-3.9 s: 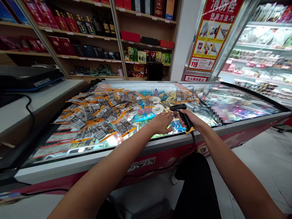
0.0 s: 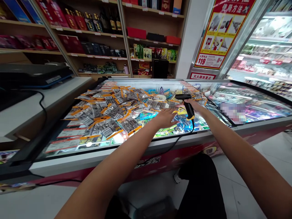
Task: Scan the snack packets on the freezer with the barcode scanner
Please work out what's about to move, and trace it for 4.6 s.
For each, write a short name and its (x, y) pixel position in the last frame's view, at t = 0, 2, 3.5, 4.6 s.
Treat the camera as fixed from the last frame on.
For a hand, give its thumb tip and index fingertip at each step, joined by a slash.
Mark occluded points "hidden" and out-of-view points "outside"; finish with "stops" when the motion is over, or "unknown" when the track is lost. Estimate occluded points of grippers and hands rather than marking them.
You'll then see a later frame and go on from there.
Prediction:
black and yellow barcode scanner: (187, 105) (200, 104) hidden (193, 114)
left hand: (179, 121)/(178, 114) (175, 116)/(171, 107) (174, 114)/(169, 111) (176, 119)/(174, 111)
right hand: (183, 101)/(181, 105) (198, 99)/(198, 103) unknown

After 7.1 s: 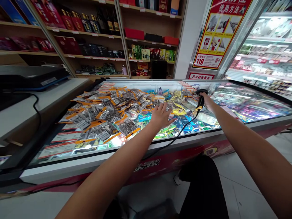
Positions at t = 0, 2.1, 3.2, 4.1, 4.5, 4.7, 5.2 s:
black and yellow barcode scanner: (201, 99) hidden (197, 107) (194, 92) (190, 105) (197, 104) (210, 109)
left hand: (178, 119)/(172, 108) (176, 116)/(172, 108) (186, 127)/(181, 114) (176, 116)/(168, 108) (181, 122)/(182, 114) (182, 126)/(181, 117) (177, 121)/(183, 117)

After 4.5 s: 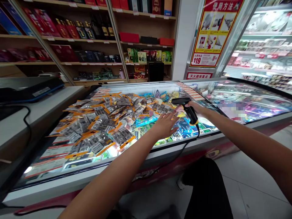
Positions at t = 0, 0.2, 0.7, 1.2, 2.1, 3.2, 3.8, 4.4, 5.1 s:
black and yellow barcode scanner: (188, 108) (194, 108) (207, 113) (200, 117) (182, 121) hidden (189, 121) (185, 109) (129, 96)
orange-edged clear snack packet: hidden (172, 116) (176, 120) (177, 121) (155, 133) stops
left hand: (178, 128)/(179, 119) (179, 132)/(179, 122) (174, 127)/(180, 122) (176, 128)/(182, 124) (140, 127)/(122, 104) (96, 124)/(113, 153) (198, 124)/(180, 127) (188, 116)/(181, 111) (131, 97)/(135, 99)
right hand: (185, 106)/(184, 108) (191, 107)/(189, 108) (203, 106)/(204, 111) (192, 110)/(195, 116) (181, 120)/(184, 96) (182, 104)/(180, 127) (202, 107)/(202, 114) (201, 106)/(198, 114) (167, 119)/(162, 111)

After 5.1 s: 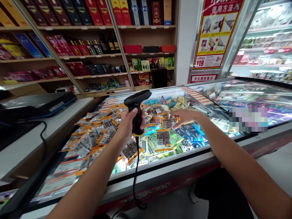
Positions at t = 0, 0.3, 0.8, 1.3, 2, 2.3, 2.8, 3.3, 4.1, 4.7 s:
black and yellow barcode scanner: (137, 109) (149, 123) (154, 126) (147, 115) (145, 117) (150, 118) (151, 117) (148, 116) (144, 118) (141, 116)
orange-edged clear snack packet: (169, 123) (177, 114) (176, 112) (184, 104) hidden hidden hidden hidden hidden hidden
orange-edged clear snack packet: hidden hidden hidden (164, 118) (167, 116) (175, 105) (172, 106) hidden hidden hidden
orange-edged clear snack packet: hidden hidden hidden hidden hidden (163, 116) (163, 116) (163, 116) (162, 107) (182, 106)
left hand: (139, 109)/(143, 110) (150, 130)/(149, 130) (153, 135)/(153, 133) (149, 121)/(146, 123) (148, 116)/(146, 119) (154, 120)/(151, 124) (154, 120)/(153, 123) (152, 117)/(150, 120) (148, 115)/(149, 121) (146, 112)/(145, 118)
right hand: (176, 127)/(171, 119) (183, 119)/(175, 109) (183, 117)/(174, 107) (185, 109)/(184, 101) (167, 120)/(168, 106) (175, 109)/(176, 97) (172, 109)/(174, 97) (169, 109)/(173, 100) (163, 112)/(167, 99) (181, 108)/(187, 101)

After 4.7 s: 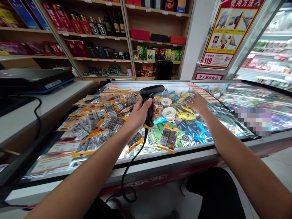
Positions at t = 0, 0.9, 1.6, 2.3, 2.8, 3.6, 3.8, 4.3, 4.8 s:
black and yellow barcode scanner: (149, 102) (153, 102) (160, 107) (141, 98) (153, 101) (142, 99) (138, 98) (143, 98) (152, 101)
orange-edged clear snack packet: (168, 138) (168, 139) (180, 102) hidden hidden hidden hidden hidden hidden
orange-edged clear snack packet: hidden hidden hidden (160, 102) (172, 93) (180, 97) hidden hidden hidden
orange-edged clear snack packet: hidden hidden hidden hidden hidden (152, 108) (152, 108) (156, 106) (170, 100)
left hand: (154, 98)/(152, 105) (157, 102)/(154, 108) (163, 112)/(159, 117) (145, 97)/(143, 102) (157, 106)/(153, 110) (145, 97)/(144, 103) (141, 94)/(140, 101) (148, 99)/(146, 104) (155, 105)/(152, 109)
right hand: (186, 102)/(193, 96) (171, 139)/(164, 127) (176, 108)/(177, 99) (163, 101)/(165, 99) (171, 91)/(175, 87) (179, 94)/(183, 87) (167, 94)/(171, 97) (161, 98)/(164, 102) (171, 91)/(174, 95)

